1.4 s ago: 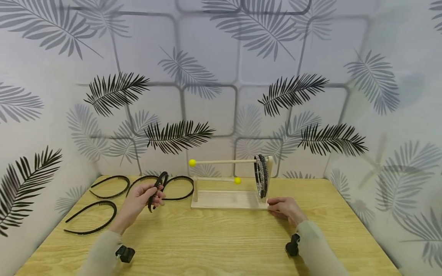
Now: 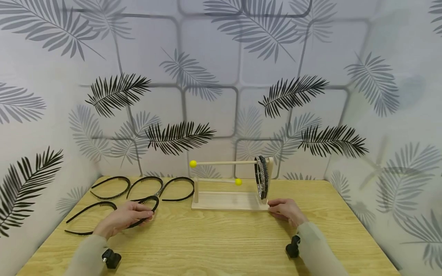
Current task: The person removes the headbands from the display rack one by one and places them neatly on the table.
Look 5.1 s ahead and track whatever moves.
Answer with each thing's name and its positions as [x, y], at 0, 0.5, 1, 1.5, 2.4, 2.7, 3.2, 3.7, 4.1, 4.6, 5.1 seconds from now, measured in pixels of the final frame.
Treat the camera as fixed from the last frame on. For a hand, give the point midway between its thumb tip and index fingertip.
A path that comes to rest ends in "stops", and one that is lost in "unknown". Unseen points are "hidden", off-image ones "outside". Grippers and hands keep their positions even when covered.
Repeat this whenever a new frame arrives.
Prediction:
left hand: [160, 207] [162, 213] [161, 214] [161, 213] [172, 205] [178, 198] [192, 192] [200, 188] [207, 188] [219, 188] [231, 186]

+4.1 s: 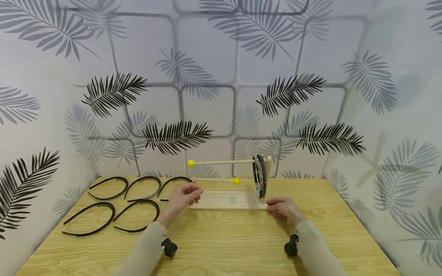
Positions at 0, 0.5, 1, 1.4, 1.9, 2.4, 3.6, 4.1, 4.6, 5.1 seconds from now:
black headband with silver rhinestones: [256, 176] [256, 176] [256, 176] [256, 176] [256, 176] [257, 175] [248, 170] [236, 169] [219, 166] [210, 167]
left hand: [205, 187] [218, 188] [229, 186] [240, 181] [251, 176] [258, 175] [255, 170] [240, 167] [220, 164] [210, 165]

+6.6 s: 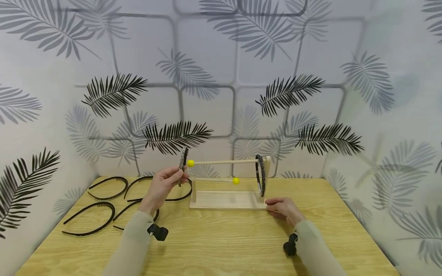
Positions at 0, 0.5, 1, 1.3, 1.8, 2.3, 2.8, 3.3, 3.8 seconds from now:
black headband with silver rhinestones: [184, 166] [177, 167] [172, 178] [172, 186] [178, 212] [182, 223] [185, 224] stops
left hand: [190, 168] [181, 172] [173, 183] [171, 190] [173, 208] [178, 227] [181, 232] [182, 233] [189, 222]

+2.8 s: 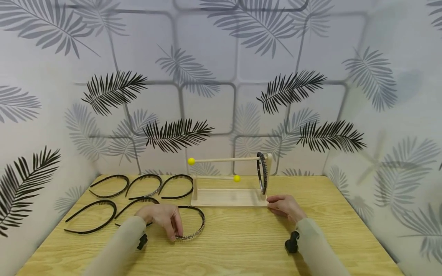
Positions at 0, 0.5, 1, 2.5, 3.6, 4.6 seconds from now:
left hand: [182, 230] [183, 231] [191, 220] [222, 183] [247, 175] [265, 162]

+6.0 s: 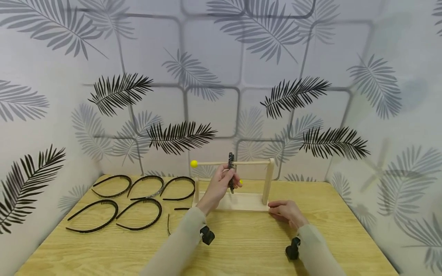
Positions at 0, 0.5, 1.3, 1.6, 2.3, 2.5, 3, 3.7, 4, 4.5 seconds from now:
black headband with dark beads: [231, 172] [218, 171] [205, 169] [199, 167] [192, 167] [188, 166] [178, 172] [189, 182] [198, 189] [213, 200]
left hand: [235, 165] [222, 166] [205, 164] [200, 161] [194, 160] [191, 160] [193, 165] [207, 182] [217, 191] [231, 208]

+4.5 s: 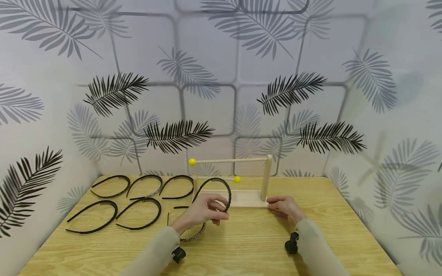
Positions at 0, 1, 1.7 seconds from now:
black headband with dark beads: [212, 198] [230, 227] [228, 225]
left hand: [229, 205] [233, 235] [229, 235]

